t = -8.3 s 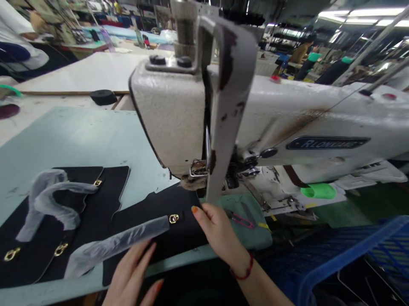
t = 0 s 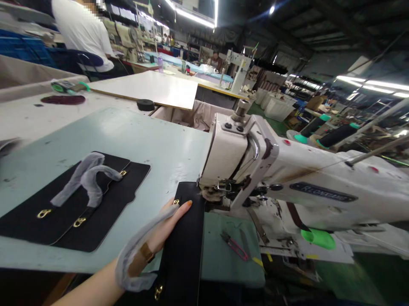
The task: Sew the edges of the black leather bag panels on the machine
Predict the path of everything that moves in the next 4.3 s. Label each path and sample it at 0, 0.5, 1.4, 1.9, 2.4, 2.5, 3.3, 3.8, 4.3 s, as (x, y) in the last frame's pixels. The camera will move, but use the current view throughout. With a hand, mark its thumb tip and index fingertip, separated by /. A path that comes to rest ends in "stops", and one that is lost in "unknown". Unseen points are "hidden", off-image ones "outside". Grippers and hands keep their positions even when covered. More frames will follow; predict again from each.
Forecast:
black leather bag panel with wrapped handle: (182, 251) (147, 249) (198, 162) (198, 162) hidden hidden hidden hidden hidden
black leather bag panel with wrapped handle: (110, 204) (110, 204) (89, 207) (123, 258) (168, 231) (160, 234) (186, 189) stops
left hand: (188, 203)/(193, 200) (150, 212)/(146, 205) (111, 185)/(111, 181) (106, 278)/(105, 276) unknown

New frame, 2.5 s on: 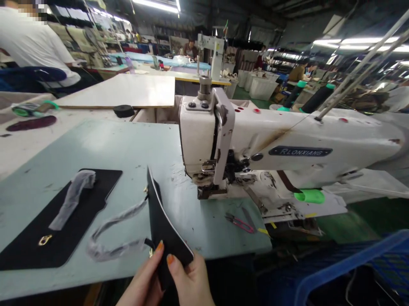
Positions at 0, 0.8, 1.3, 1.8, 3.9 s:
black leather bag panel with wrapped handle: (163, 228) (178, 181) (178, 182) (179, 181) (171, 175)
left hand: (165, 245)/(172, 240) (187, 180)/(186, 184) (189, 181)/(188, 181) (189, 183)/(191, 186) unknown
right hand: (172, 255)/(164, 248) (197, 194)/(189, 208) (199, 190)/(188, 204) (197, 191)/(189, 205) (193, 190)/(191, 210)

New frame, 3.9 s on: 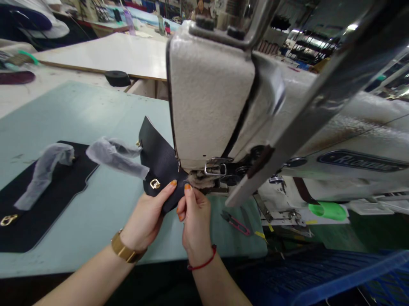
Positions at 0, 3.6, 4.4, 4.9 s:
black leather bag panel with wrapped handle: (163, 166) (142, 189) (131, 217) (131, 209)
right hand: (189, 185)/(183, 208) (195, 203)/(199, 217) (194, 207)/(196, 223) (192, 197)/(195, 213)

